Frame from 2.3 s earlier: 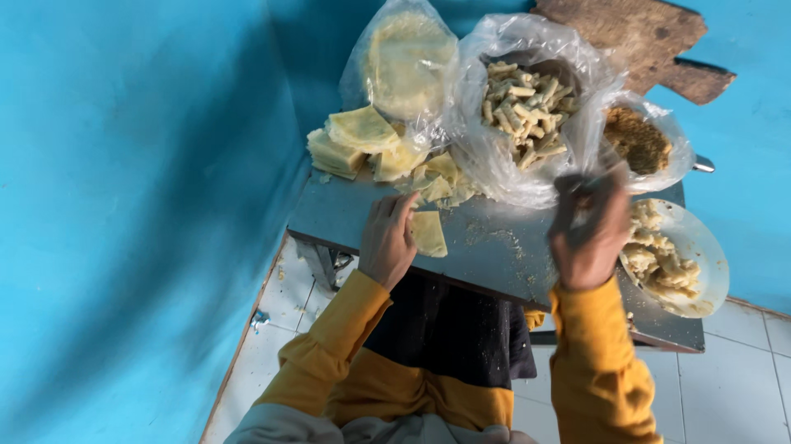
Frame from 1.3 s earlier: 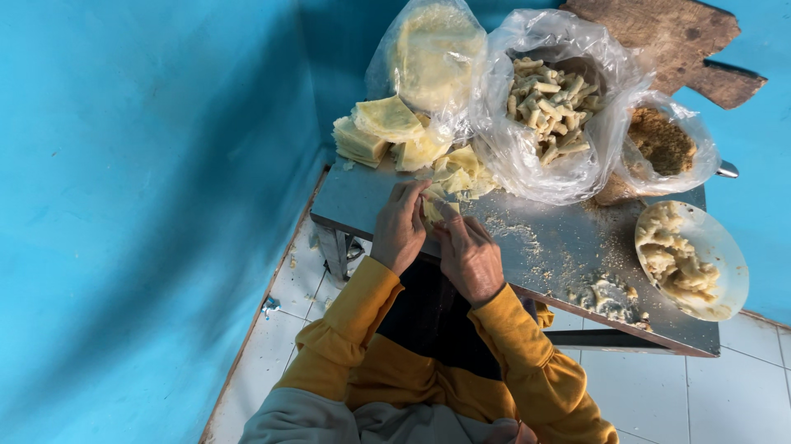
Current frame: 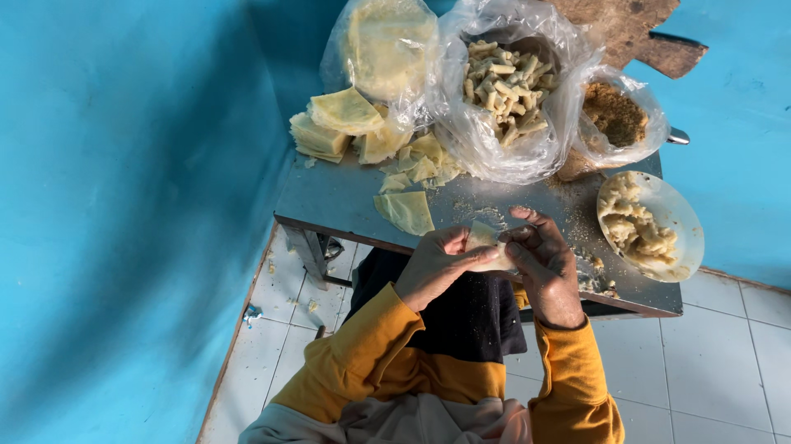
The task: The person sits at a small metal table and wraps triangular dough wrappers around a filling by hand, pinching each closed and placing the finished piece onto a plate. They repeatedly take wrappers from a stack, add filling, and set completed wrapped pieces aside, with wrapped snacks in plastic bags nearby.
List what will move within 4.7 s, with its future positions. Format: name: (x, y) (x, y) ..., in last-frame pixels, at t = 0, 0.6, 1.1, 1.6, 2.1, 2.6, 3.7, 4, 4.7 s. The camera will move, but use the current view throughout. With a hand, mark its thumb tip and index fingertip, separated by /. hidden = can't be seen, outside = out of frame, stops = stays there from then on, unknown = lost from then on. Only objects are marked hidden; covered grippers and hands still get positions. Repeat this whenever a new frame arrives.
left hand: (488, 252)/(489, 247) (477, 244)/(471, 238) (476, 255)/(482, 260) (485, 267)/(490, 263) (486, 266)/(483, 258) (489, 265)/(490, 254) (485, 268)/(479, 260) (476, 268)/(474, 258) (476, 263)/(471, 251)
right hand: (512, 251)/(516, 213) (513, 249)/(539, 216) (507, 268)/(534, 235) (500, 274)/(529, 237) (505, 271)/(540, 238) (502, 273)/(539, 246) (498, 275)/(527, 249) (494, 275)/(520, 242) (494, 279)/(518, 244)

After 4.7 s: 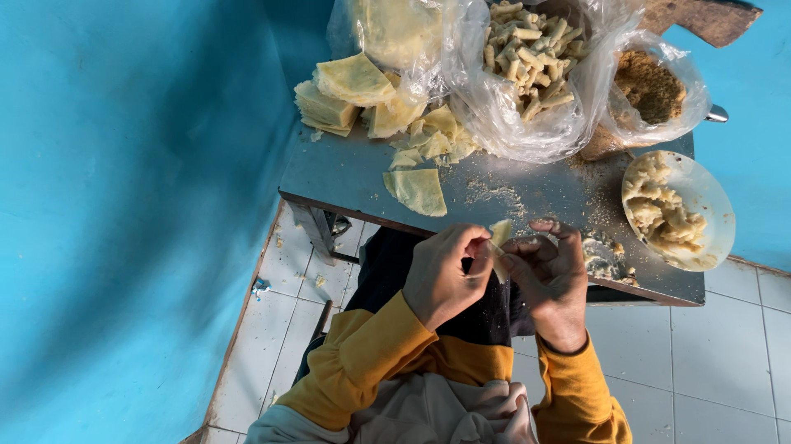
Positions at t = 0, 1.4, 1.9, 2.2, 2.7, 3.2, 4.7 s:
thin triangular dough wrapper: (499, 243) (514, 227) (500, 214) (500, 214) (504, 217) (503, 226) (503, 225)
left hand: (490, 245)/(485, 232) (245, 268)/(246, 262) (449, 242)/(460, 225) (474, 250)/(475, 236) (485, 257)/(486, 224) (493, 260)/(489, 226) (480, 255)/(490, 233)
right hand: (507, 262)/(535, 226) (523, 229)/(512, 191) (524, 233)/(521, 221) (628, 254)/(607, 230) (619, 279)/(588, 241) (605, 253)/(568, 233) (558, 232)/(528, 237)

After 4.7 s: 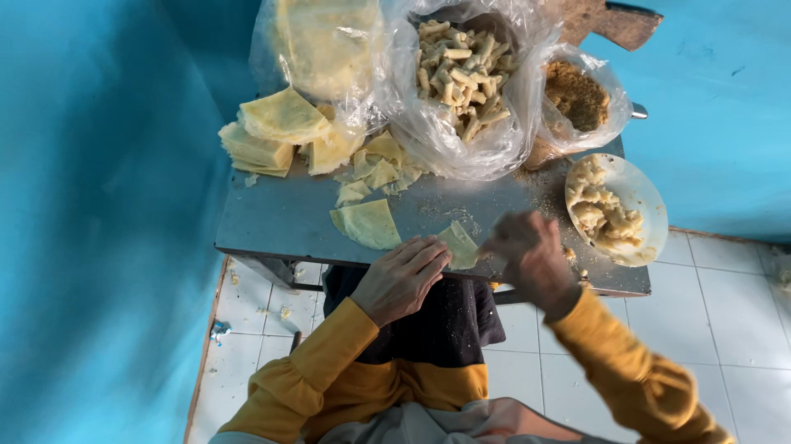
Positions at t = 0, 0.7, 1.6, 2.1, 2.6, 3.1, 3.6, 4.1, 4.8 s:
left hand: (440, 277)/(446, 255) (440, 268)/(440, 248) (428, 246)/(421, 237) (442, 243)/(439, 238) (441, 260)/(450, 248) (450, 241)/(453, 232) (447, 252)/(449, 240) (458, 228)/(454, 231) (444, 249)/(448, 240)
right hand: (511, 244)/(484, 253) (566, 88)/(567, 59) (475, 255)/(464, 241) (485, 248)/(494, 220) (476, 245)/(475, 221) (464, 263)/(466, 229) (469, 241)/(475, 218) (464, 241)/(472, 212) (468, 241)/(470, 223)

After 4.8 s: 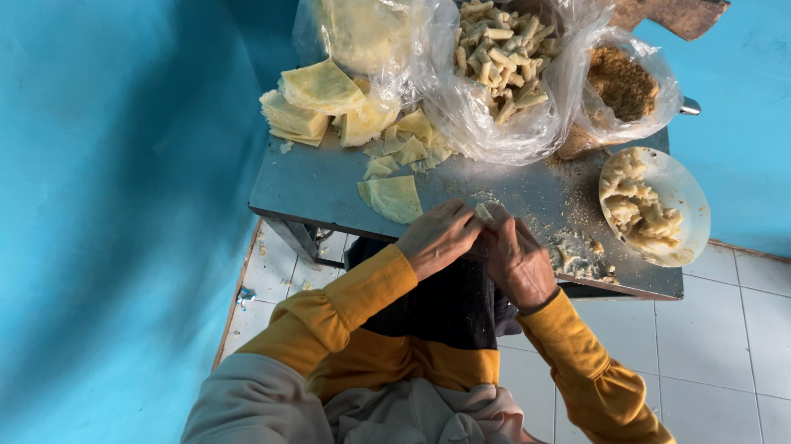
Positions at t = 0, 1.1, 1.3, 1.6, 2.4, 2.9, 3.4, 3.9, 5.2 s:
thin triangular dough wrapper: (483, 216) (479, 216) (487, 216) hidden hidden hidden (466, 223) hidden hidden
small stack of yellow dough wrappers: (393, 197) (393, 197) (393, 197) (393, 197) (393, 197) (393, 197) (393, 197) (400, 197) (528, 220)
left hand: (467, 233)/(472, 225) (486, 208)/(481, 201) (474, 218)/(482, 206) (470, 214)/(473, 211) (482, 226)/(480, 184) (398, 188)/(396, 154) (466, 217)/(472, 206) (382, 191)/(380, 182) (373, 169)/(377, 148)
right hand: (492, 227)/(496, 208) (494, 215)/(501, 171) (488, 225)/(498, 193) (493, 211)/(497, 176) (489, 232)/(491, 193) (489, 189)/(510, 142) (466, 231)/(478, 184) (494, 136)/(498, 89) (542, 208)/(534, 177)

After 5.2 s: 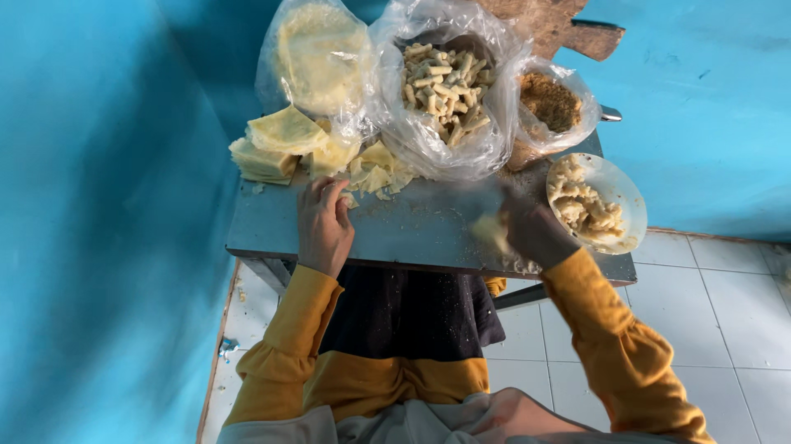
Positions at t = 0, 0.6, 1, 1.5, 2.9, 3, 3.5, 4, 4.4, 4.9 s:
small stack of yellow dough wrappers: (489, 231) (457, 232) (430, 231) (411, 237) (367, 223) stops
thin triangular dough wrapper: hidden hidden hidden (464, 232) (453, 244) (455, 243) (456, 242) (469, 243) (455, 243) (450, 246)
left hand: (342, 201)/(344, 181) (380, 215)/(384, 200) (410, 229)/(426, 224) (399, 227)/(398, 236) (440, 272)/(437, 250) (443, 274)/(440, 251) (450, 275)/(443, 250) (455, 277)/(450, 255) (436, 275)/(431, 246) (432, 272)/(440, 250)
right hand: (501, 218)/(490, 192) (479, 214)/(476, 176) (442, 250)/(455, 205) (489, 233)/(486, 207) (564, 260)/(547, 255) (531, 253)/(513, 247) (481, 243)/(481, 221) (494, 248)/(495, 223) (488, 246)/(477, 226) (494, 243)/(476, 222)

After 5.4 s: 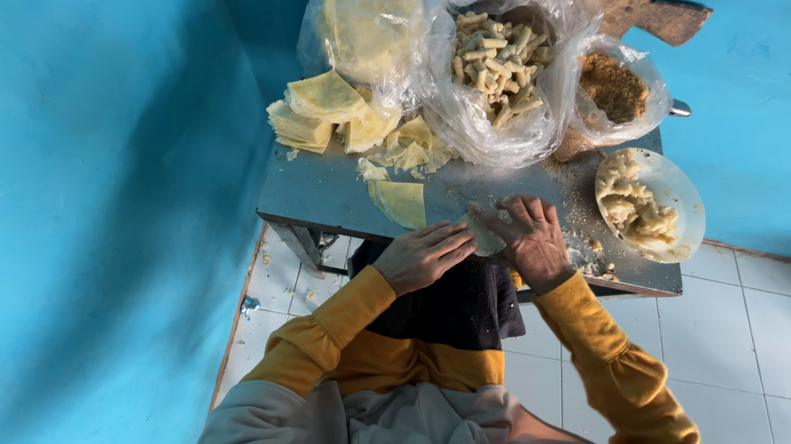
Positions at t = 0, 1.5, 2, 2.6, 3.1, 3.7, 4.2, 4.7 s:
left hand: (457, 259)/(474, 243) (457, 260)/(467, 245) (455, 240)/(442, 232) (455, 229)/(448, 227) (458, 246)/(467, 233) (462, 239)/(468, 231) (471, 234)/(472, 222) (469, 217)/(469, 209)
right hand: (480, 258)/(477, 208) (579, 68)/(584, 44) (513, 188)/(520, 171) (511, 234)/(510, 212) (507, 233)/(506, 202) (481, 243)/(482, 204) (485, 230)/(485, 198) (489, 208)/(504, 175)

